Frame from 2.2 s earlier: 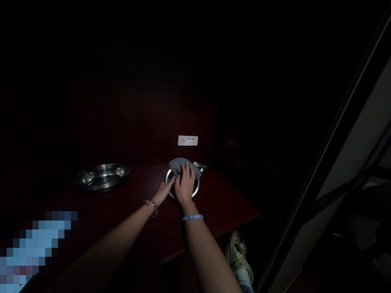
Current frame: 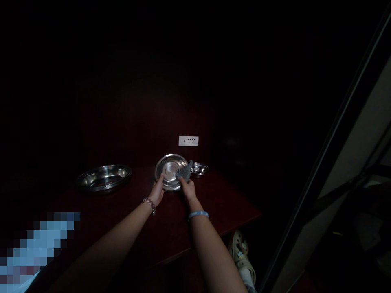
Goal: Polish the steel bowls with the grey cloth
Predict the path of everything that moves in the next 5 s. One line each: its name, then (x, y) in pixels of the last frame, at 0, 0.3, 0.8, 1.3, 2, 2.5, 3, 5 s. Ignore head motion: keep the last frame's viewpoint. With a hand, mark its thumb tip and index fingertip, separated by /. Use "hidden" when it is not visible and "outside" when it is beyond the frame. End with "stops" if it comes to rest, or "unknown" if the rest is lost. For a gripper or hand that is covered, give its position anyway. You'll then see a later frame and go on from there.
grey cloth: (186, 172) (186, 173) (185, 175) (190, 174) (196, 172) (194, 175) (196, 172) (192, 173)
small steel bowl: (172, 173) (173, 172) (175, 171) (177, 169) (181, 169) (181, 170) (181, 172) (177, 173)
left hand: (164, 173)/(167, 171) (164, 172)/(167, 170) (171, 171)/(177, 175) (179, 179)/(177, 177) (170, 174)/(163, 168) (179, 181)/(173, 173) (173, 176)/(171, 180) (176, 182)/(177, 185)

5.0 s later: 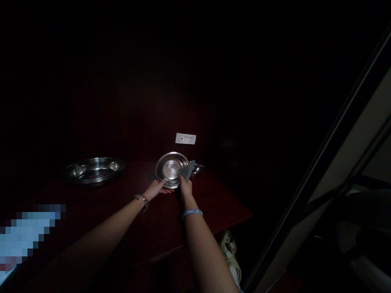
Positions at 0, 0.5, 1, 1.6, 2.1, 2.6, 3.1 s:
grey cloth: (188, 171) (185, 171) (190, 170) (191, 170) (180, 173) (178, 173) (182, 170)
small steel bowl: (172, 170) (172, 168) (174, 168) (174, 171) (167, 166) stops
left hand: (171, 179)/(171, 182) (175, 180)/(173, 188) (175, 178)/(173, 180) (167, 173)/(166, 177) stops
right hand: (179, 175)/(177, 175) (177, 174)/(175, 176) (182, 175)/(179, 175) (183, 176)/(179, 176) (174, 175)/(170, 180) (171, 174)/(168, 180) (173, 170)/(172, 172)

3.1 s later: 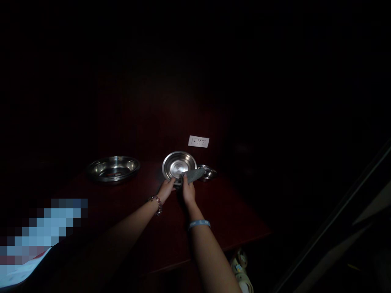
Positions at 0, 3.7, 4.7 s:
grey cloth: (194, 175) (184, 201) (184, 201)
small steel bowl: (179, 168) (192, 184) (202, 172)
right hand: (184, 174)/(183, 176) (200, 185)/(203, 180) (206, 179)/(203, 177)

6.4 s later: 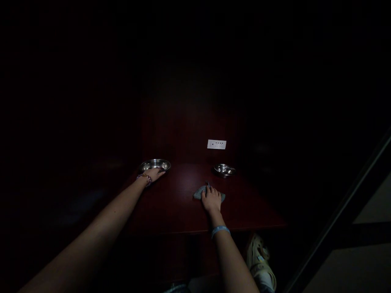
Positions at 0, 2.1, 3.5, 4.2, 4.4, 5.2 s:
grey cloth: (206, 194) (210, 194) (210, 181) (214, 179) (213, 182) hidden
steel bowl with sticker: (155, 166) (191, 170) (197, 177) (198, 176) (200, 176) (196, 173)
left hand: (164, 171)/(162, 172) (181, 169)/(187, 168) (188, 172)/(194, 172) (188, 172)/(192, 171) (189, 172)/(195, 170) (186, 170)/(191, 169)
right hand: (204, 190)/(207, 186) (214, 171)/(210, 179) (217, 177)/(217, 174) (218, 177)/(219, 173) (217, 178)/(212, 178) unknown

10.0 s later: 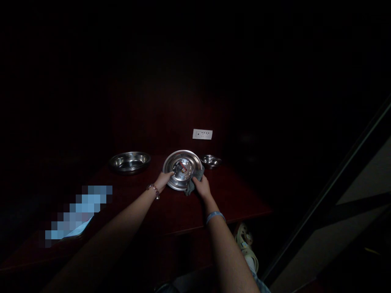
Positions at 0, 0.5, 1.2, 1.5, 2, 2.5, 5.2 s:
right hand: (192, 176)/(192, 174) (192, 177)/(192, 175) (192, 176)/(192, 175) (192, 176)/(192, 175) (187, 172)/(202, 171) (190, 171)/(205, 169) (193, 173)/(194, 171)

